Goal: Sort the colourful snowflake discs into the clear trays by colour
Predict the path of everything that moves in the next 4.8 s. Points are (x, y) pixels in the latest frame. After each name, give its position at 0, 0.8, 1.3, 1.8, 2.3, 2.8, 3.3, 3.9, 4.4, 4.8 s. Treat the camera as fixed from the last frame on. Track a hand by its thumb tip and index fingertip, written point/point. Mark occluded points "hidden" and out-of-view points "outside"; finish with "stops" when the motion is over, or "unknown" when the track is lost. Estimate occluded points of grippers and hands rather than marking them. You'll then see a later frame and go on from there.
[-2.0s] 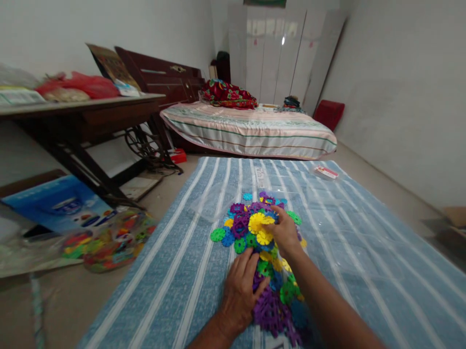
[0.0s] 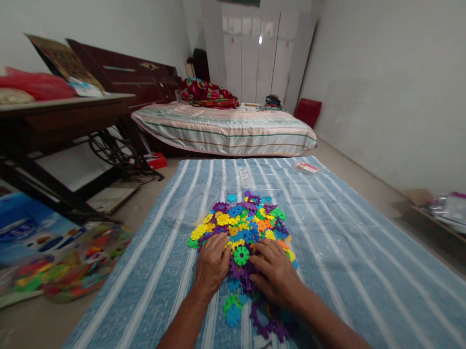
left hand: (228, 246)/(232, 239) (227, 246)/(230, 240) (226, 246)/(230, 240) (217, 247)/(221, 234) (220, 244)/(220, 231) (217, 244)/(220, 229) (218, 243)/(221, 231) (222, 244)/(225, 235) (228, 246)/(231, 241) (229, 246)/(232, 241)
right hand: (252, 276)/(248, 260) (259, 243)/(258, 246) (243, 231)/(238, 220) (234, 235)/(222, 224) (247, 219)/(246, 208) (251, 231)/(245, 222) (229, 285)/(224, 249) (272, 233)/(272, 236) (250, 290)/(246, 280) (260, 333)/(257, 285)

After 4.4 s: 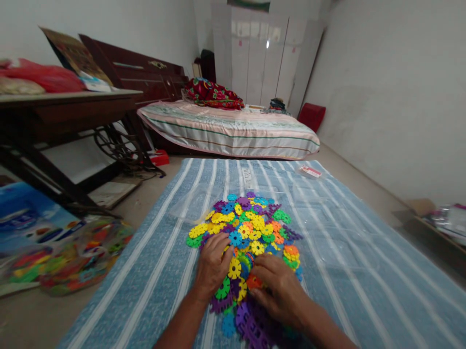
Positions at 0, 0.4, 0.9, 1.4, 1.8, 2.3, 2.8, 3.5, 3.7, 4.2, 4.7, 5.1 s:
small purple square piece: hidden hidden hidden hidden (272, 240) (272, 240) (267, 234) (361, 202) (361, 223) (354, 222) stops
left hand: (230, 247)/(233, 242) (231, 247)/(234, 242) (240, 257)/(239, 252) (231, 250)/(229, 258) (224, 243)/(224, 238) (220, 241)/(220, 236) (216, 237)/(215, 233) (214, 236)/(212, 233) (214, 237)/(212, 234) (216, 238)/(212, 235) (218, 239)/(216, 236) (218, 239)/(217, 235)
right hand: (251, 292)/(247, 282) (260, 337)/(258, 288) (265, 261)/(256, 247) (256, 243)/(257, 239) (279, 246)/(276, 237) (288, 265)/(284, 260) (266, 244)/(267, 246) (357, 206)/(355, 206) (348, 217)/(348, 216) (295, 281)/(289, 276) (294, 277)/(287, 277) (294, 277)/(292, 277)

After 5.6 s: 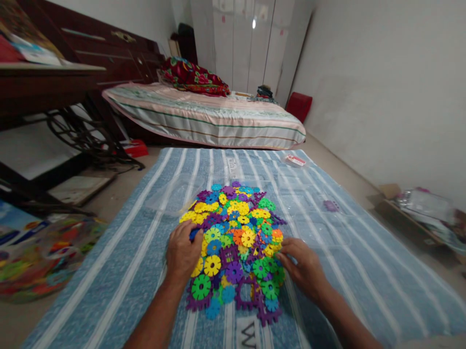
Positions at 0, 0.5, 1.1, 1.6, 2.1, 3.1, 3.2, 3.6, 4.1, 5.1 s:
green snowflake disc: (279, 252) (315, 225) (317, 233) stops
green snowflake disc: hidden hidden hidden (286, 254) (325, 229) stops
blue snowflake disc: hidden hidden hidden hidden hidden hidden hidden (281, 246) (302, 195) (300, 202)
right hand: (280, 255)/(279, 257) (313, 228)/(315, 226) (271, 270)/(269, 269) (289, 253)/(285, 254) (300, 246)/(299, 238) (287, 266)/(279, 264) (286, 263)/(279, 262) (283, 260)/(279, 262) (300, 203)/(298, 201) (268, 244)/(266, 245)

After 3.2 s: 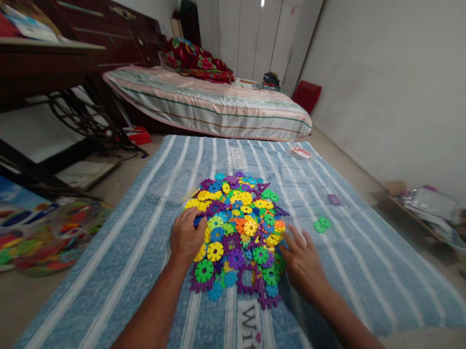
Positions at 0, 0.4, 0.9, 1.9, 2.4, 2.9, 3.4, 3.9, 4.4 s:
blue snowflake disc: hidden (283, 236) (307, 186) (308, 192) stops
blue snowflake disc: hidden hidden hidden (267, 224) (301, 185) (308, 188) stops
yellow snowflake disc: hidden hidden hidden hidden hidden hidden (277, 227) (276, 222) (293, 162)
right hand: (286, 253)/(279, 251) (284, 249)/(279, 251) (305, 194)/(302, 192) (269, 233)/(267, 234) (300, 195)/(299, 192) (273, 242)/(270, 242) (272, 243)/(273, 249) (279, 220)/(279, 227) (292, 165)/(295, 168)

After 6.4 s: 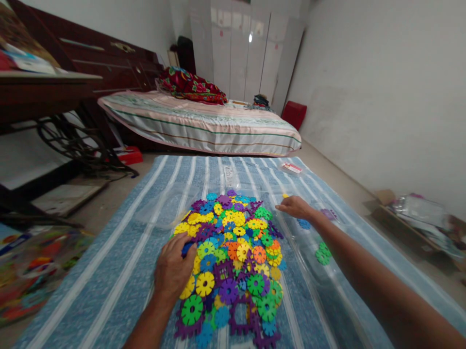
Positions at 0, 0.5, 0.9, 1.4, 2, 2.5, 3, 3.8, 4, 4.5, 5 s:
yellow snowflake disc: (278, 207) (295, 200) stops
green snowflake disc: hidden hidden hidden (258, 284) (257, 283) (322, 251) (321, 274) stops
purple snowflake disc: hidden hidden hidden hidden hidden hidden hidden (268, 280) (299, 246) (328, 213) (328, 213)
right hand: (276, 207)/(285, 214) (270, 246)/(270, 244) (254, 307)/(254, 316) (271, 294)/(269, 278) (268, 290)/(259, 285) (324, 264)/(322, 262) (271, 302)/(266, 289) (278, 282)/(270, 282) (309, 247)/(303, 249) (301, 259)/(297, 261) (254, 337)/(248, 319)

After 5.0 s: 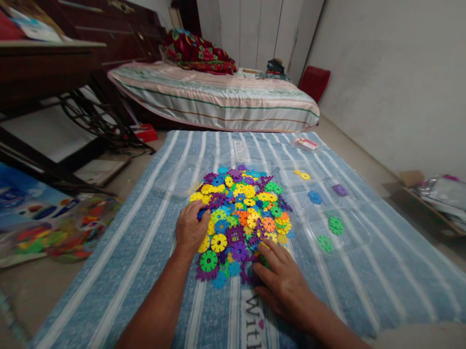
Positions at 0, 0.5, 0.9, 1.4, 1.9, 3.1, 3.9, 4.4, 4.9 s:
purple square frame piece: (249, 271) (249, 271) (331, 192) (341, 188) stops
purple square lattice piece: hidden hidden (271, 281) (271, 281) (268, 280) (264, 256) (265, 267) stops
left hand: (208, 211)/(208, 207) (207, 210)/(206, 206) (206, 209)/(206, 206) (207, 210)/(206, 206) (209, 210)/(209, 207) (222, 213)/(222, 210) (220, 218)/(223, 214) stops
right hand: (259, 285)/(254, 271) (257, 287)/(253, 278) (331, 203)/(329, 201) (306, 234)/(302, 226) (266, 290)/(269, 257) (275, 240)/(268, 241) unknown

